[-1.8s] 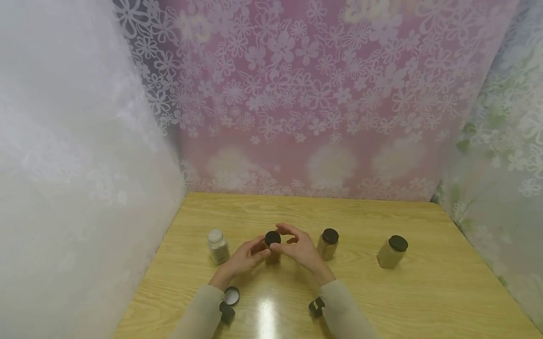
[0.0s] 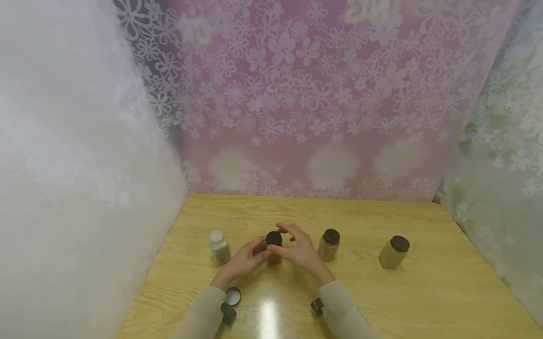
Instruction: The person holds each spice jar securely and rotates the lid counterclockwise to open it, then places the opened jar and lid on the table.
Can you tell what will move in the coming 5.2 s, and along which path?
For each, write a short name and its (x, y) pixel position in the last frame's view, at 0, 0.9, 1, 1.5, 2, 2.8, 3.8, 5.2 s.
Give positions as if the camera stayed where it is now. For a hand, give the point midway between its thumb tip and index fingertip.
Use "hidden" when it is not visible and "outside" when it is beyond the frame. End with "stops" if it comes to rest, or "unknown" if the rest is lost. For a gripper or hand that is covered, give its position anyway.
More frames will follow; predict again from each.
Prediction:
black lid of red spice jar: (274, 238) (274, 238) (274, 237) (274, 237) (275, 237) (286, 257) (287, 289) (292, 291)
left hand: (279, 243) (279, 242) (278, 242) (278, 242) (278, 242) (279, 243) (278, 242) (318, 228)
right hand: (277, 235) (276, 237) (275, 236) (276, 236) (276, 238) (285, 259) (294, 289) (347, 225)

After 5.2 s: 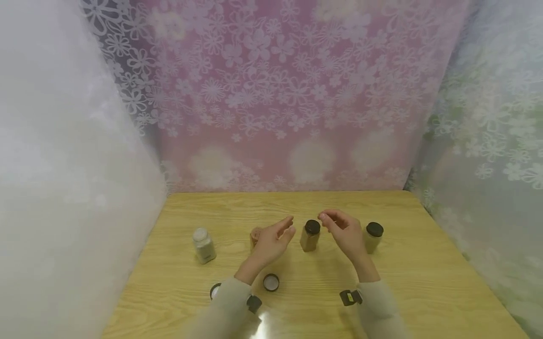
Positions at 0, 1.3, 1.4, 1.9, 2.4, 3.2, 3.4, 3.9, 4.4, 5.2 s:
left hand: (299, 220) (316, 230) stops
right hand: (325, 216) (320, 226) (319, 227) (318, 226) (320, 226) (324, 228) stops

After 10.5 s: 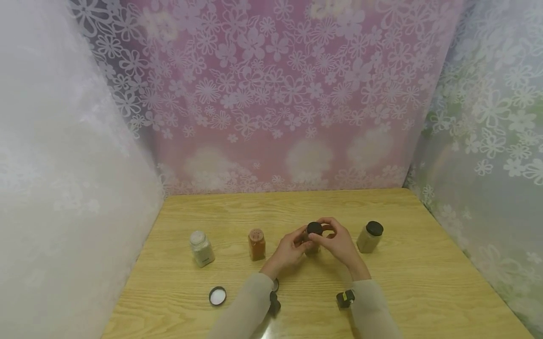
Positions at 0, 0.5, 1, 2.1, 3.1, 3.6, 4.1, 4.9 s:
black lid of brown spice jar: (315, 229) (315, 229) (316, 228) (317, 228) (327, 251) (320, 272) stops
left hand: (317, 232) (317, 232) (317, 232) (316, 232) (316, 232) (316, 233) (317, 233) (348, 217)
right hand: (319, 227) (319, 225) (318, 228) (320, 226) (328, 251) (324, 270) (321, 271) (351, 239)

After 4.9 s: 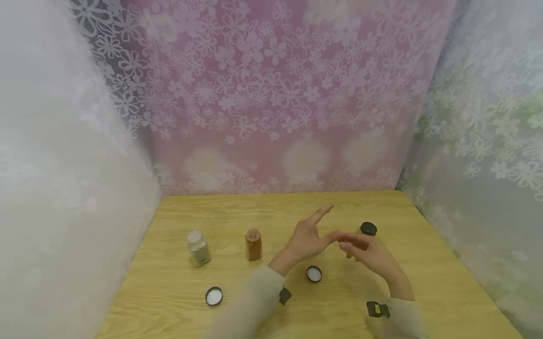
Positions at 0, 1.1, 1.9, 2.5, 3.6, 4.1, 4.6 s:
left hand: (343, 217) (372, 233) (368, 235) (370, 235) stops
right hand: (346, 239) (377, 224) (373, 228) (373, 229) (372, 230) (375, 231) (378, 231)

